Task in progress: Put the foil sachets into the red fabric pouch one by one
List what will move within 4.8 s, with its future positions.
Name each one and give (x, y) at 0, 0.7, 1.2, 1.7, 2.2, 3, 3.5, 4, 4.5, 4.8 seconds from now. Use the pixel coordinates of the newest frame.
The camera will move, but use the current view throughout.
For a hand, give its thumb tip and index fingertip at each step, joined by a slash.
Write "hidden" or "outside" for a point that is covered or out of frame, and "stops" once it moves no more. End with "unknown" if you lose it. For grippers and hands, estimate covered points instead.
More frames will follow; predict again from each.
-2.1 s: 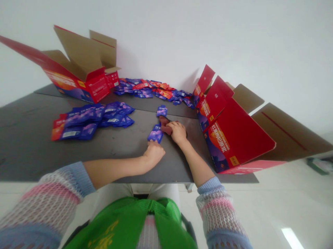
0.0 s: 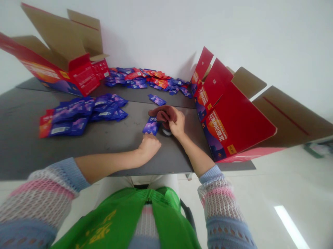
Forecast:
reddish-brown fabric pouch: (163, 115) (168, 114) (167, 112) (149, 127) (164, 117) (158, 121) (166, 114) (155, 121) (170, 114) (156, 123)
blue-purple foil sachet: (151, 127) (153, 124) (154, 119) (154, 123) (153, 126) (151, 129) (154, 126) (151, 131) (156, 126) (151, 132)
left hand: (151, 141)/(150, 141) (149, 136)/(150, 136) (152, 126)/(149, 121) (148, 123)/(150, 122) (150, 126)/(155, 122) (152, 127)/(155, 123) stops
right hand: (168, 116)/(166, 108) (170, 117)/(172, 106) (170, 113)/(172, 106) (154, 133)/(145, 118) (166, 122)/(164, 111) (165, 127)/(155, 120) (172, 116)/(164, 109) (161, 124)/(152, 124) (175, 117)/(167, 111) (160, 125)/(151, 122)

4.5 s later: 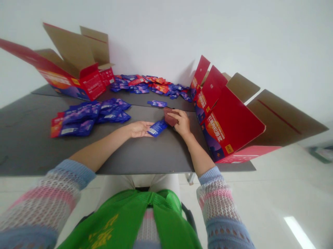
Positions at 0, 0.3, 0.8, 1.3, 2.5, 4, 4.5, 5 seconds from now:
reddish-brown fabric pouch: (171, 117) (158, 125) (161, 121) (153, 124) (151, 127) (172, 116) (154, 124) (167, 117)
blue-purple foil sachet: (158, 128) (152, 133) (154, 131) hidden hidden (155, 122) (144, 130) (151, 126)
left hand: (152, 130)/(157, 125) (153, 130)/(158, 125) (153, 130)/(157, 126) (154, 128)/(157, 125) (157, 125)/(159, 125) (151, 123)/(149, 122) (156, 140)/(158, 143) (153, 142)/(154, 138)
right hand: (175, 120)/(168, 114) (161, 127)/(153, 124) (167, 124)/(158, 121) (161, 129)/(149, 122) (158, 131)/(148, 127) (175, 120)/(169, 112) (157, 132)/(149, 125) (173, 121)/(165, 113)

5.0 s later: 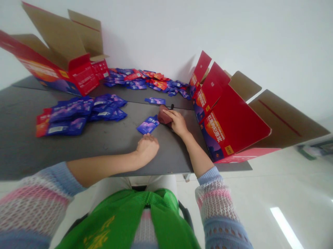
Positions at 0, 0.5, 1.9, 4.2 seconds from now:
reddish-brown fabric pouch: (165, 116) (150, 120) (154, 119) (171, 116)
blue-purple foil sachet: (148, 125) (142, 130) (144, 129) hidden
left hand: (151, 143)/(151, 138) (153, 143)/(152, 143) (154, 143)/(153, 143) (91, 99)/(56, 94)
right hand: (171, 120)/(163, 112) (158, 126)/(147, 121) (160, 126)/(151, 121) (173, 124)/(167, 116)

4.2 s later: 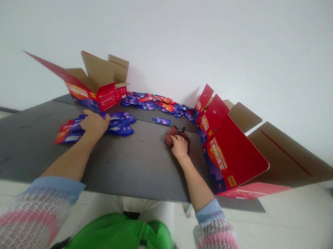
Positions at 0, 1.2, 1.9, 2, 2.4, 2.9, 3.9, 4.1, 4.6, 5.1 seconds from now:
reddish-brown fabric pouch: (174, 136) (171, 134) (173, 133) (171, 132) (156, 140) (161, 136) (162, 140) (157, 144) (169, 137) (156, 143)
blue-purple foil sachet: (161, 121) (163, 121) (155, 142) (154, 139) (154, 144) (155, 149) (156, 152) (157, 151) (158, 149) (156, 154)
left hand: (107, 115)/(82, 109) (167, 126)/(170, 121) (155, 144)/(160, 137) (152, 143)/(157, 132) (151, 146)/(157, 135) (155, 151)/(162, 135) (154, 156)/(154, 127) (154, 157)/(154, 127) (151, 157)/(160, 133) (151, 157)/(158, 130)
right hand: (175, 144)/(170, 136) (178, 137)/(176, 129) (179, 135)/(180, 126) (177, 135)/(179, 126) (158, 147)/(157, 138) (164, 143)/(156, 140) (167, 144)/(158, 143) (160, 148)/(152, 148) (173, 143)/(164, 140) (161, 146)/(151, 143)

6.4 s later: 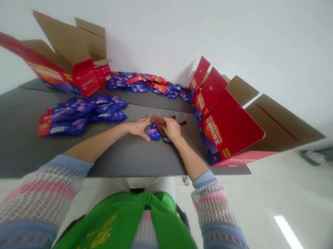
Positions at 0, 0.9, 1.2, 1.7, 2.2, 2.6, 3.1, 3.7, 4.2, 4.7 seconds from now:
reddish-brown fabric pouch: (161, 126) (163, 123) (155, 130) (158, 123) (156, 126) (161, 121) (168, 120) (165, 118) (151, 124) (170, 116)
blue-purple foil sachet: (154, 133) (155, 132) (155, 132) (154, 134) (155, 133) (155, 132) (157, 132) (147, 121) (153, 124) (159, 128)
right hand: (160, 124)/(160, 120) (165, 124)/(162, 117) (156, 133)/(151, 128) (159, 126)/(158, 120) (158, 130)/(153, 125) (162, 127)/(159, 120) (169, 120)/(169, 115) (165, 116)/(167, 112) (153, 130)/(149, 120) (173, 119)/(170, 113)

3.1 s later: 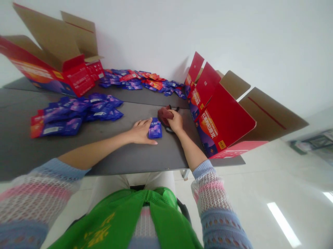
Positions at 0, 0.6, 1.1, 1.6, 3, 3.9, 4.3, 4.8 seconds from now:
reddish-brown fabric pouch: (165, 117) (162, 114) (148, 121) (167, 112) (152, 121) (156, 119) (150, 124) (163, 116)
blue-purple foil sachet: (155, 129) (144, 118) (150, 121) (157, 125) hidden (150, 127) (151, 125) (152, 124)
left hand: (157, 142)/(153, 118) (138, 115)/(138, 113) (149, 122)/(152, 121) (150, 126)/(154, 127) (149, 127)/(153, 125) (147, 128)/(151, 126) (144, 127)/(149, 125) (147, 125)/(149, 126)
right hand: (166, 116)/(165, 112) (162, 112)/(164, 109) (151, 127)/(146, 117) (169, 115)/(167, 109) (156, 127)/(148, 120) (159, 125)/(153, 118) (156, 127)/(147, 123) (167, 122)/(159, 117)

